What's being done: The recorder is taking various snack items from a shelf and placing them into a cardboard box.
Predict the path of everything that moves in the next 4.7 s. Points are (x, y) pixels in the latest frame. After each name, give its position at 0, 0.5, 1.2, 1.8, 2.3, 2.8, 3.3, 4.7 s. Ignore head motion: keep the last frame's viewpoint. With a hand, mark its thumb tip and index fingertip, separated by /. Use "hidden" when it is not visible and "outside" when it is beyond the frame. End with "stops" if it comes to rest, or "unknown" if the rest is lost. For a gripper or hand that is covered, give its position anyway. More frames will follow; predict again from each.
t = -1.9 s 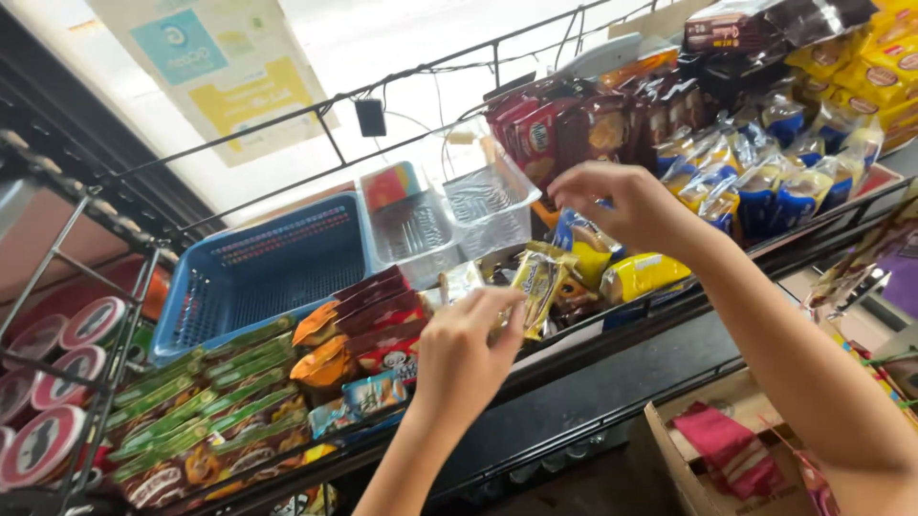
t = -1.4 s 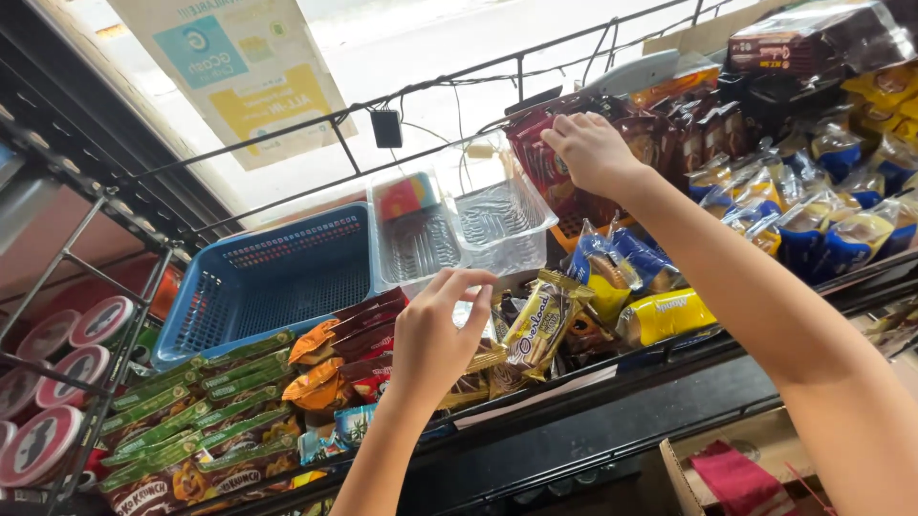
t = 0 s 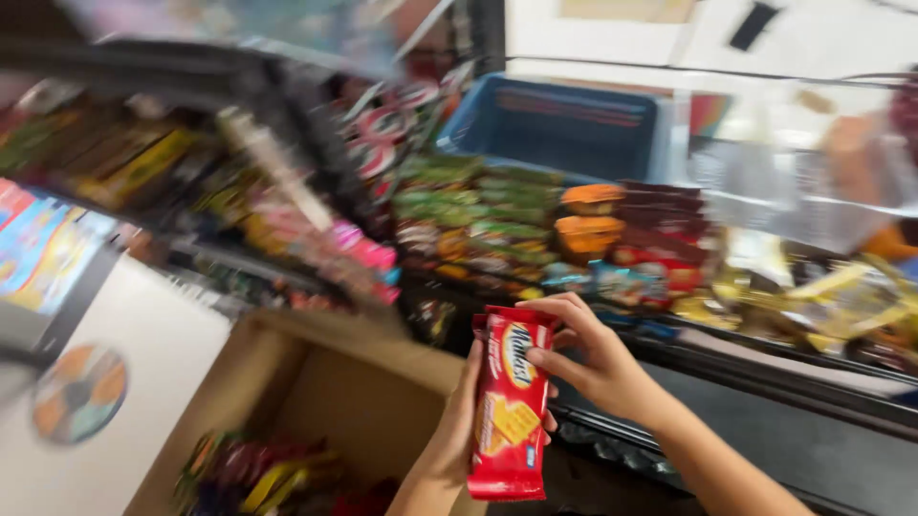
red Malkist cracker packet: (512, 404) (346, 456) outside outside outside outside hidden hidden
red Malkist cracker packet: (480, 330) (302, 476) outside outside outside hidden hidden hidden
left hand: (472, 345)/(541, 364) (295, 472)/(322, 448) outside outside outside outside/(347, 484) outside/(375, 484) (830, 216)/(832, 197)
right hand: (527, 368)/(515, 317) (381, 417)/(375, 386) outside/(366, 515) outside outside/(423, 511) (435, 505)/(424, 515) (426, 494)/(417, 499) (911, 141)/(896, 93)

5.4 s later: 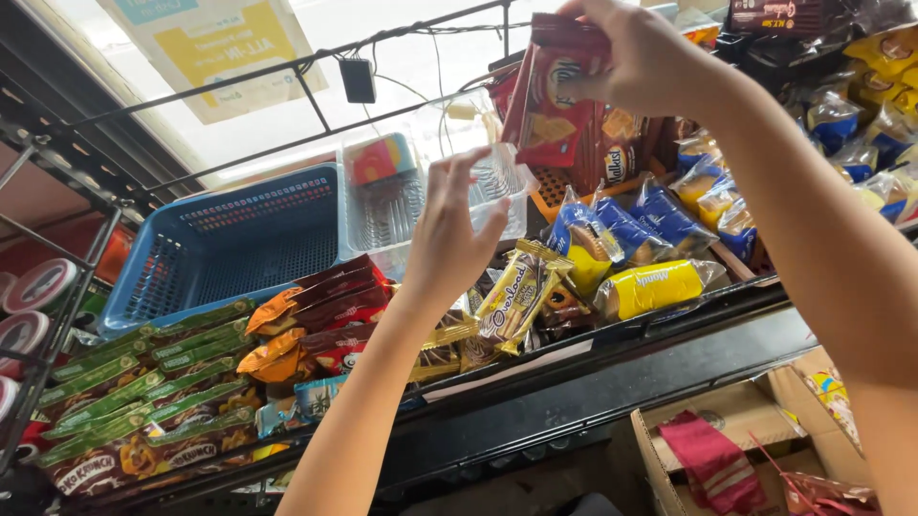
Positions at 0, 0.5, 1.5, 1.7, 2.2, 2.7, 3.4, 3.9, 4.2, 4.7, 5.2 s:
red Malkist cracker packet: (562, 93) (425, 414) outside outside outside outside outside outside stops
red Malkist cracker packet: (518, 103) (328, 444) outside outside outside outside outside outside outside outside outside
left hand: (505, 204)/(490, 162) (401, 329)/(459, 291) outside outside outside outside outside outside outside outside outside
right hand: (560, 90)/(555, 29) (477, 349)/(419, 227) outside outside outside outside outside outside outside outside outside

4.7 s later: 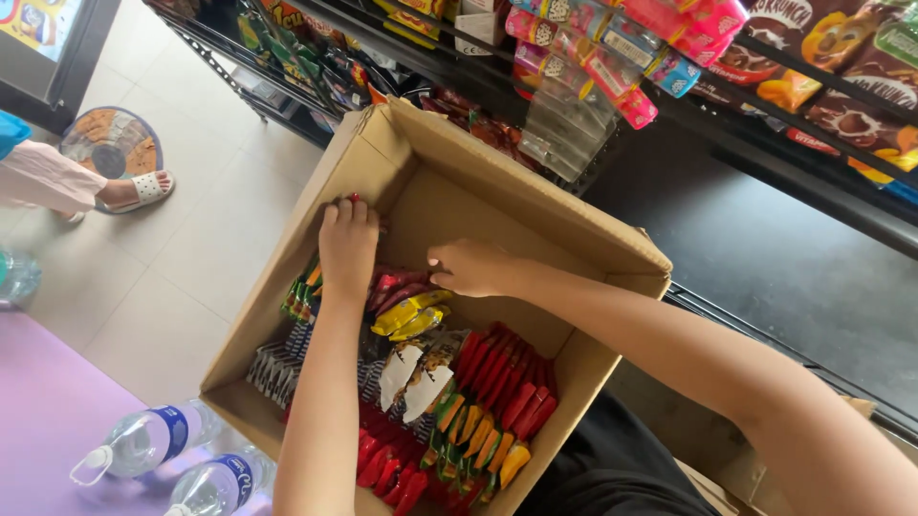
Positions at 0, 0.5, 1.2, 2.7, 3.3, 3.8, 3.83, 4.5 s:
red Malkist cracker packet: (356, 205) (367, 222) (380, 244) hidden (383, 244) stops
left hand: (368, 226)/(365, 216) (375, 228)/(374, 222) (364, 212)/(365, 212) (380, 226)/(386, 226) (557, 167)/(571, 152) outside outside outside
right hand: (434, 282)/(435, 266) (466, 270)/(465, 259) (470, 294)/(466, 279) (471, 292)/(465, 277) (621, 269)/(600, 239) outside outside outside

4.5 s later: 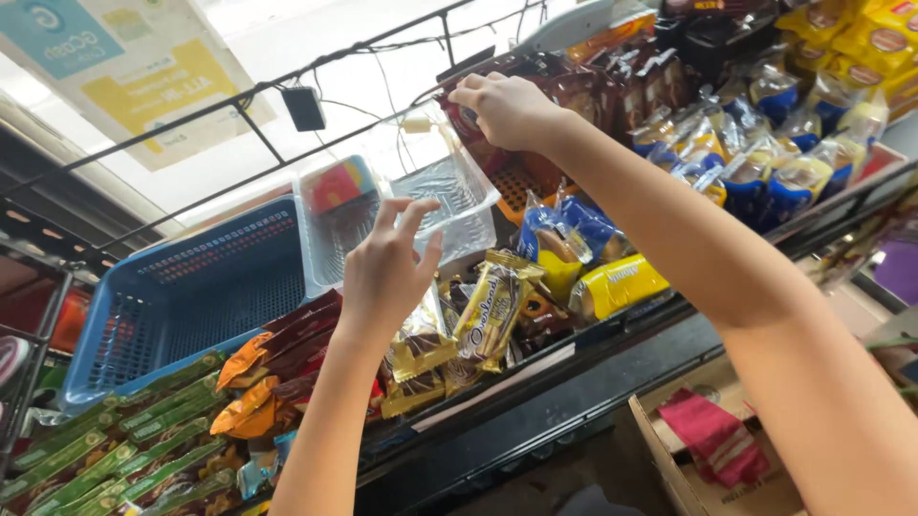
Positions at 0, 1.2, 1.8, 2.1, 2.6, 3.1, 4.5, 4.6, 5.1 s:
red Malkist cracker packet: (470, 122) (435, 251) outside outside outside outside outside outside outside
red Malkist cracker packet: hidden (457, 222) outside outside outside outside outside outside outside
left hand: (438, 235)/(434, 210) (456, 268)/(376, 215) outside outside outside outside outside outside outside
right hand: (477, 119)/(455, 98) (440, 249)/(434, 190) outside outside outside outside outside outside outside

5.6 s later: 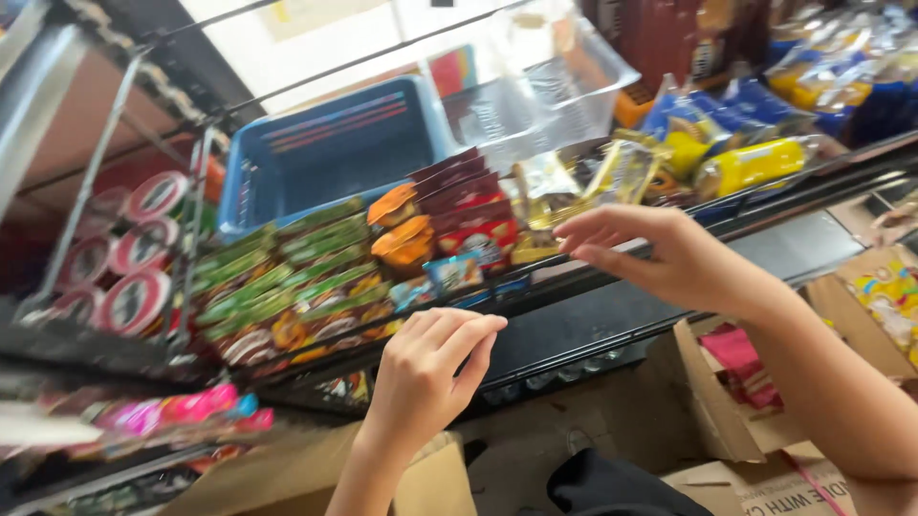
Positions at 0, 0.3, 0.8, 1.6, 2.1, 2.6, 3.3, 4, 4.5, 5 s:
brown Malkist cracker packet: (703, 36) (703, 36) (703, 36) (702, 33) (621, 81) (314, 444) outside outside outside outside
brown Malkist cracker packet: hidden hidden hidden hidden (596, 49) (442, 304) outside outside outside outside
left hand: (488, 337)/(495, 324) (578, 208)/(583, 201) (638, 112)/(636, 111) (686, 55)/outside (628, 76)/(620, 69) (265, 419)/(299, 382) outside outside outside outside
right hand: (582, 259)/(558, 231) (651, 130)/(635, 113) (720, 16)/outside (714, 20)/outside (657, 32)/outside (478, 268)/(454, 229) outside outside outside outside

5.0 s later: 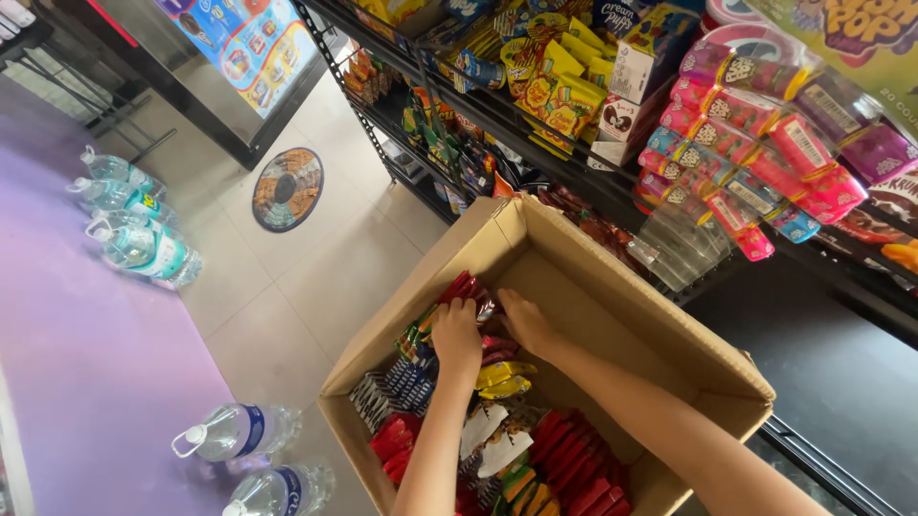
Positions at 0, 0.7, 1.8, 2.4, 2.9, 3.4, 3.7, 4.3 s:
brown Malkist cracker packet: hidden hidden hidden outside outside hidden outside (687, 369)
brown Malkist cracker packet: hidden hidden hidden hidden outside hidden outside (539, 322)
left hand: (468, 323)/(471, 313) (501, 308)/(491, 293) outside outside outside unknown
right hand: (499, 317)/(499, 299) (547, 331)/(535, 320) outside outside unknown

